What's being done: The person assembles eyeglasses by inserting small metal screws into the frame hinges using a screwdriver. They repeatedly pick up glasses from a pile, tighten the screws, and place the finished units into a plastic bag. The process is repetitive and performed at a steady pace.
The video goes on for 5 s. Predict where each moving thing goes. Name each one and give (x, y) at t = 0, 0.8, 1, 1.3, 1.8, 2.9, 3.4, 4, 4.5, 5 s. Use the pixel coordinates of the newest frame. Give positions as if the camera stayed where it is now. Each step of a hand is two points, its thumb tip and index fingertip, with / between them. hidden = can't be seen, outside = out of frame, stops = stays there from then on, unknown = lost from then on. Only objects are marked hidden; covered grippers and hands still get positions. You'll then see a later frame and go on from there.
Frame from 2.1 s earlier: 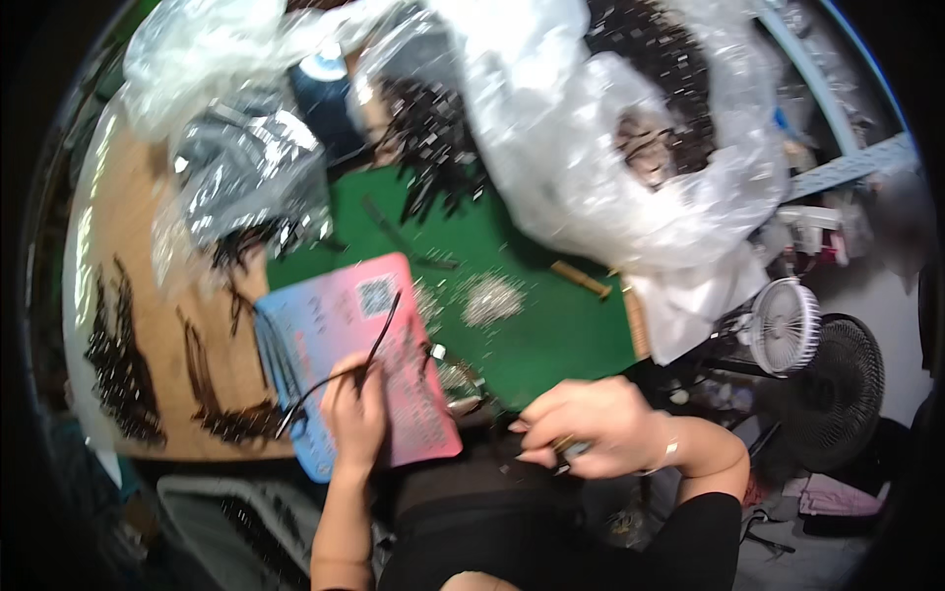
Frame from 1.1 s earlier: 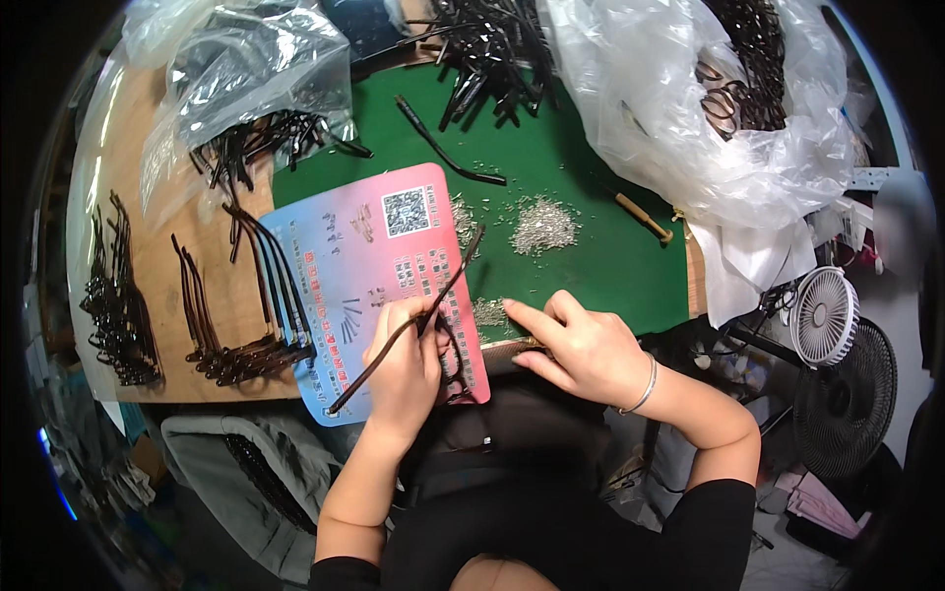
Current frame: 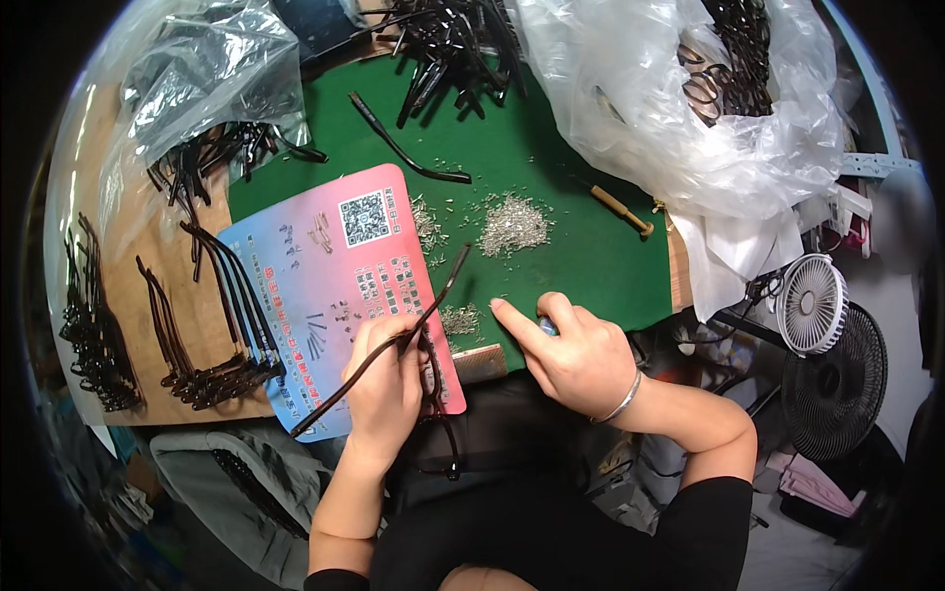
brown eyeglasses: (424, 362) (419, 368) (421, 369) (420, 368) (426, 363) (395, 314) (392, 313) (395, 309) stops
brass screwdriver with blue-grey grip: (546, 327) (489, 332) (484, 329) (475, 324) (481, 320) (526, 320) (512, 313) (515, 348) (500, 373) (499, 368)
left hand: (411, 341)/(414, 323) (415, 332)/(419, 321) (415, 332)/(419, 319) (411, 328)/(417, 317) (409, 327)/(411, 313) (373, 373)/(368, 370) (439, 405)/(437, 395) (438, 390)/(429, 390) stops
right hand: (537, 343)/(503, 309) (476, 363)/(448, 339) (483, 354)/(463, 332) (483, 347)/(466, 327) (477, 347)/(469, 322) (520, 339)/(492, 306) (516, 333)/(478, 296) (508, 374)/(474, 355) (497, 391)/(451, 380) (494, 394)/(457, 381)

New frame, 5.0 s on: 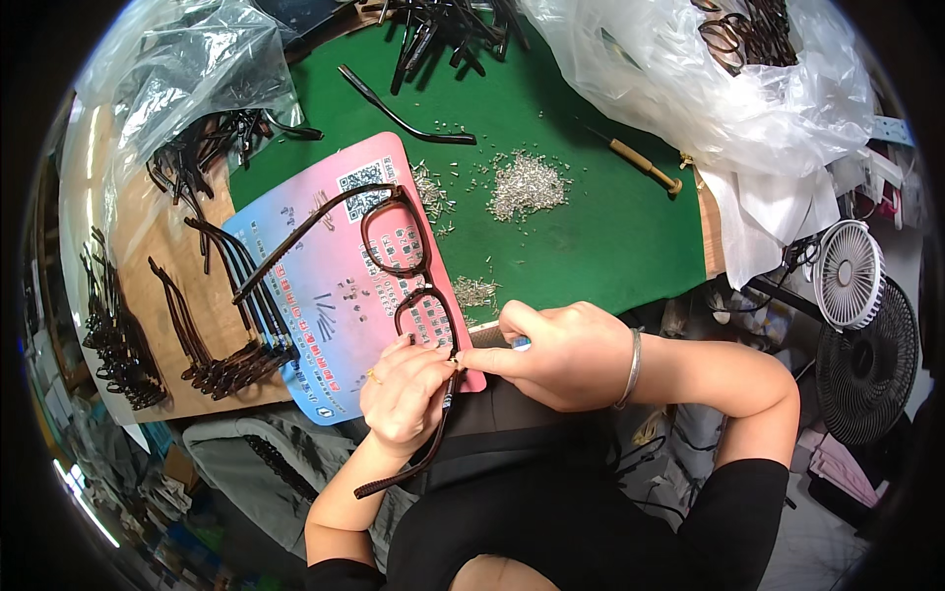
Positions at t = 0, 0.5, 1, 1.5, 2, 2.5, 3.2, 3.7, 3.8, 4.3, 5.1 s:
brown eyeglasses: (412, 281) (413, 281) (321, 257) (264, 502) hidden hidden hidden hidden hidden hidden hidden
brass screwdriver with blue-grey grip: (520, 343) (501, 334) (535, 298) (558, 278) (564, 279) (561, 266) (570, 256) (563, 255) (564, 248) (575, 265) (626, 201)
row of stacked brown eyeglasses: (232, 353) (232, 353) (232, 353) (232, 353) (236, 341) (223, 330) (139, 301) (136, 320) hidden hidden hidden
dark eyeglass temple arm: hidden hidden hidden hidden hidden hidden hidden hidden hidden (208, 182) (211, 272)
left hand: (454, 363)/(449, 365) (460, 362)/(446, 369) (391, 362)/(344, 330) (253, 516)/(231, 503) (321, 355)/(276, 315) (232, 360)/(206, 348) (113, 311)/(94, 288) (133, 344)/(115, 356) (135, 335)/(116, 341) (260, 185)/(245, 172) (216, 276)/(210, 242)
right hand: (516, 370)/(475, 358) (504, 355)/(485, 341) (540, 324)/(523, 288) (555, 296)/(543, 269) (559, 289)/(550, 266) (562, 276)/(553, 256) (551, 249)/(551, 236) (556, 260)/(554, 246) (563, 258)/(558, 243) (558, 280)/(553, 259) (627, 271)/(620, 253)

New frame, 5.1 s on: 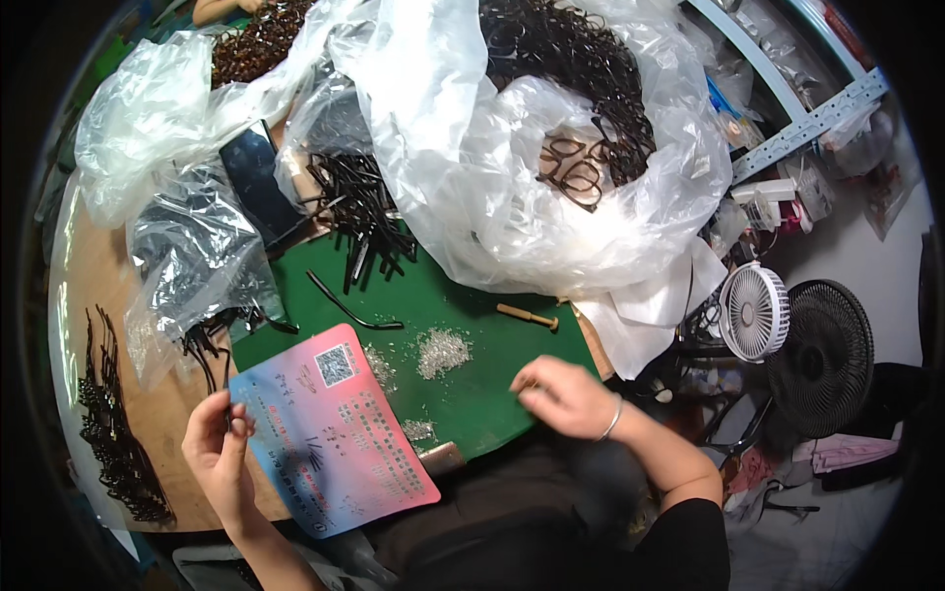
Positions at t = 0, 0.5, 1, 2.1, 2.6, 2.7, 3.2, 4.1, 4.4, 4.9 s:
brass screwdriver with blue-grey grip: (521, 342) (539, 310) (549, 295) (478, 449) (456, 422) (461, 425) (495, 388) (491, 391) (489, 392) (466, 420)
dark eyeglass temple arm: (232, 414) (352, 451) (399, 468) (442, 479) (442, 474) (445, 475) (413, 442) stops
left hand: (237, 417)/(228, 392) (345, 472)/(333, 462) (411, 467)/(408, 459) (444, 489)/(458, 470) (443, 482)/(454, 459) (447, 483)/(456, 453) (413, 447)/(411, 427) (412, 456)/(410, 438) (411, 458)/(412, 439) (417, 447)/(409, 429)
right hand: (526, 395)/(521, 382) (543, 318)/(546, 307) (554, 295)/(557, 292) (463, 471)/(463, 457) (443, 463)/(451, 447) (444, 467)/(449, 438) (486, 414)/(464, 379) (487, 408)/(460, 380) (487, 409)/(454, 381) (456, 460)/(424, 444)

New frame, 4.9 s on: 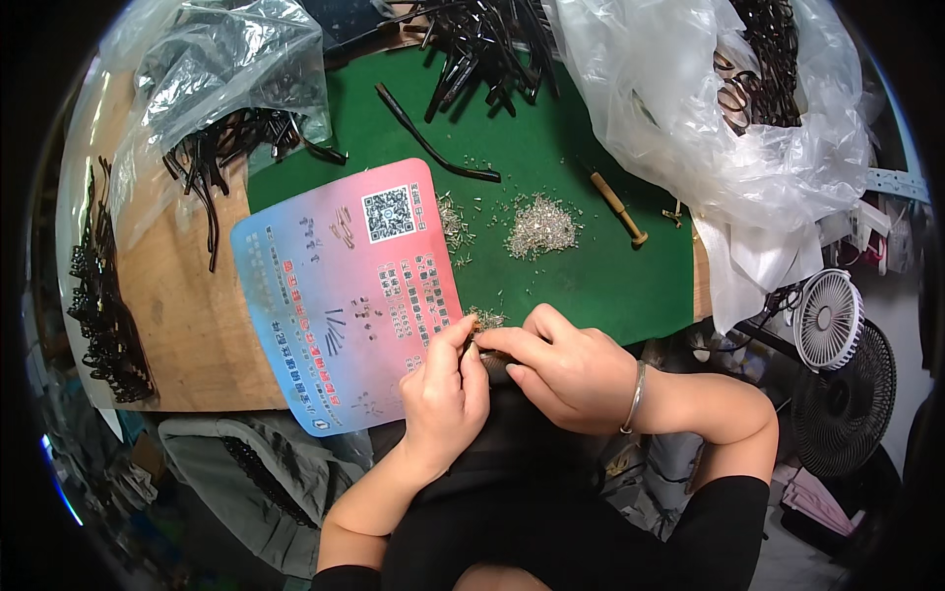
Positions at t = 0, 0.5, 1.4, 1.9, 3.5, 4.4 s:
brass screwdriver with blue-grey grip: (544, 322) (506, 352) (514, 333) (540, 320) (585, 354) (547, 330)
dark eyeglass temple arm: (467, 346) (473, 346) (444, 287) hidden (487, 387) (478, 388)
dark eyeglass temple arm: (427, 145) (427, 145) (427, 145) (427, 145) (518, 393) (505, 391)
left hand: (471, 344)/(466, 318) (469, 340)/(468, 316) (438, 284)/(431, 249) (396, 86)/(373, 74) (518, 395)/(536, 375) (502, 402)/(520, 373)
right hand: (521, 372)/(486, 343) (508, 362)/(485, 339) (525, 366)/(509, 310) (541, 345)/(532, 308) (540, 372)/(549, 358) (513, 380)/(509, 357)

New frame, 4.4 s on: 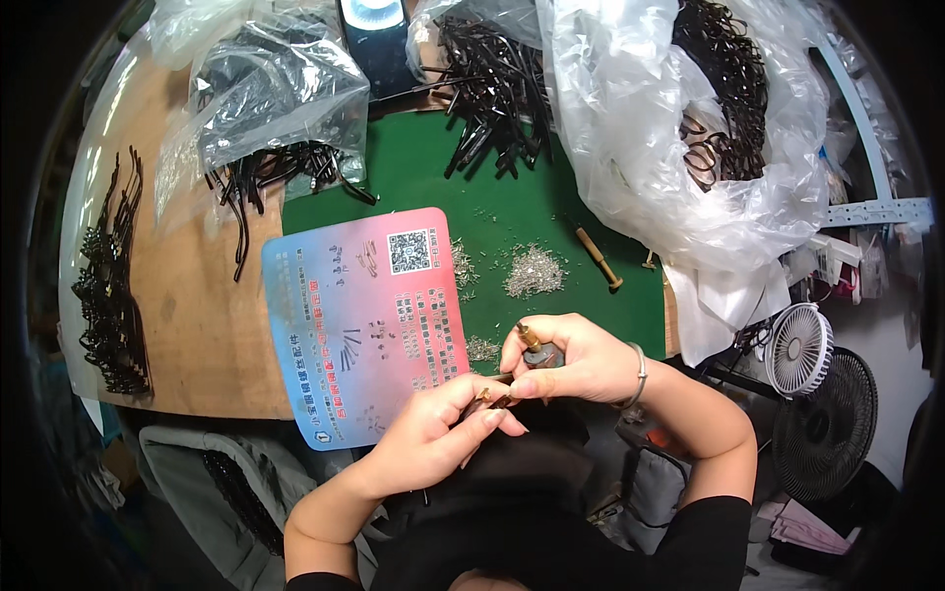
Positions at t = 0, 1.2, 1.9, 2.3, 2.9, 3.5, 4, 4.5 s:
brass screwdriver with blue-grey grip: (539, 350) (573, 340) (566, 339) (563, 337) (502, 377) (481, 372) (527, 347) (568, 324)
dark eyeglass temple arm: (478, 400) (469, 363) (446, 366) (449, 368) (455, 368) (454, 364) (459, 365) (462, 368)
dark eyeglass temple arm: (503, 397) (475, 352) (460, 356) (462, 357) (468, 359) (465, 357) (470, 354) (473, 356)
left hand: (499, 411)/(515, 390) (466, 368)/(477, 336) (456, 368)/(465, 343) (459, 371)/(469, 343) (457, 371)/(463, 341) (457, 367)/(462, 334) (460, 367)/(467, 341) (460, 367)/(468, 340)
right hand: (511, 388)/(506, 375) (556, 358)/(540, 318) (553, 359)/(534, 319) (552, 357)/(531, 318) (507, 387)/(485, 363) (490, 387)/(481, 354) (557, 342)/(549, 308) (550, 341)/(538, 302)

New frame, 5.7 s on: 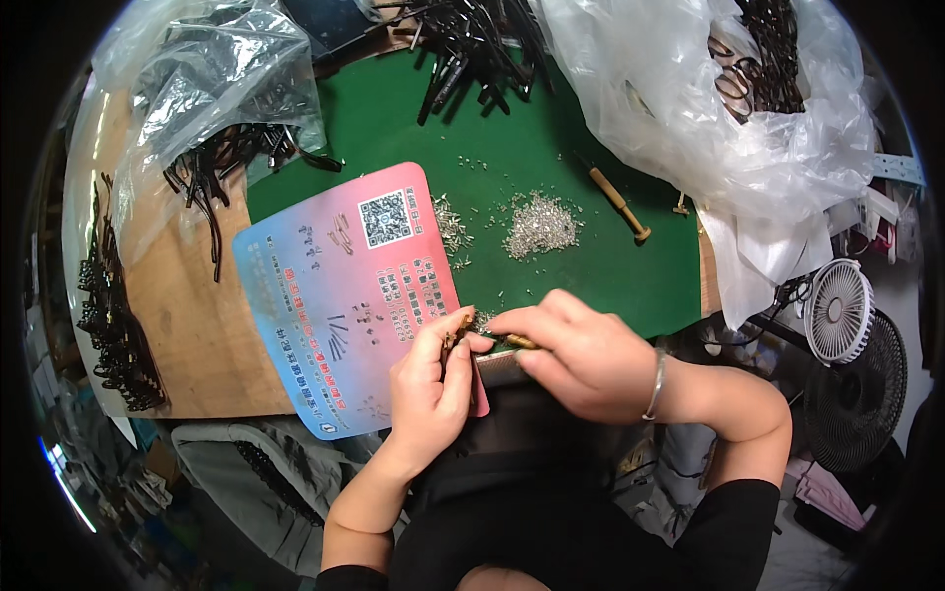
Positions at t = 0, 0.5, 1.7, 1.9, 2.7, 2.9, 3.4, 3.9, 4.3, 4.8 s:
brass screwdriver with blue-grey grip: (520, 341) (490, 351) (485, 355) (494, 345) (540, 314) (542, 311) (574, 288) (576, 298) (687, 194) hidden
dark eyeglass temple arm: (449, 343) (455, 343) (459, 332) (469, 328) (491, 346) (483, 340) (411, 276) (375, 314) (377, 283) (379, 308)
dark eyeglass temple arm: (462, 329) (462, 333) (463, 323) (473, 321) (498, 340) (490, 335) (417, 267) (386, 324) (393, 325) (401, 317)
left hand: (459, 342)/(462, 312) (458, 341)/(461, 307) (460, 333)/(460, 301) (470, 325)/(468, 294) (517, 348)/(523, 343) (508, 343)/(513, 339) (410, 290)/(412, 258) (398, 370)/(392, 290) (419, 305)/(424, 305) (421, 311)/(413, 302)
right hand: (526, 356)/(503, 321) (506, 363)/(486, 333) (494, 354)/(480, 329) (503, 351)/(486, 317) (512, 335)/(520, 314) (508, 331)/(517, 311) (554, 305)/(564, 279) (556, 315)/(563, 293) (662, 186)/(658, 182) (724, 73)/(724, 68)

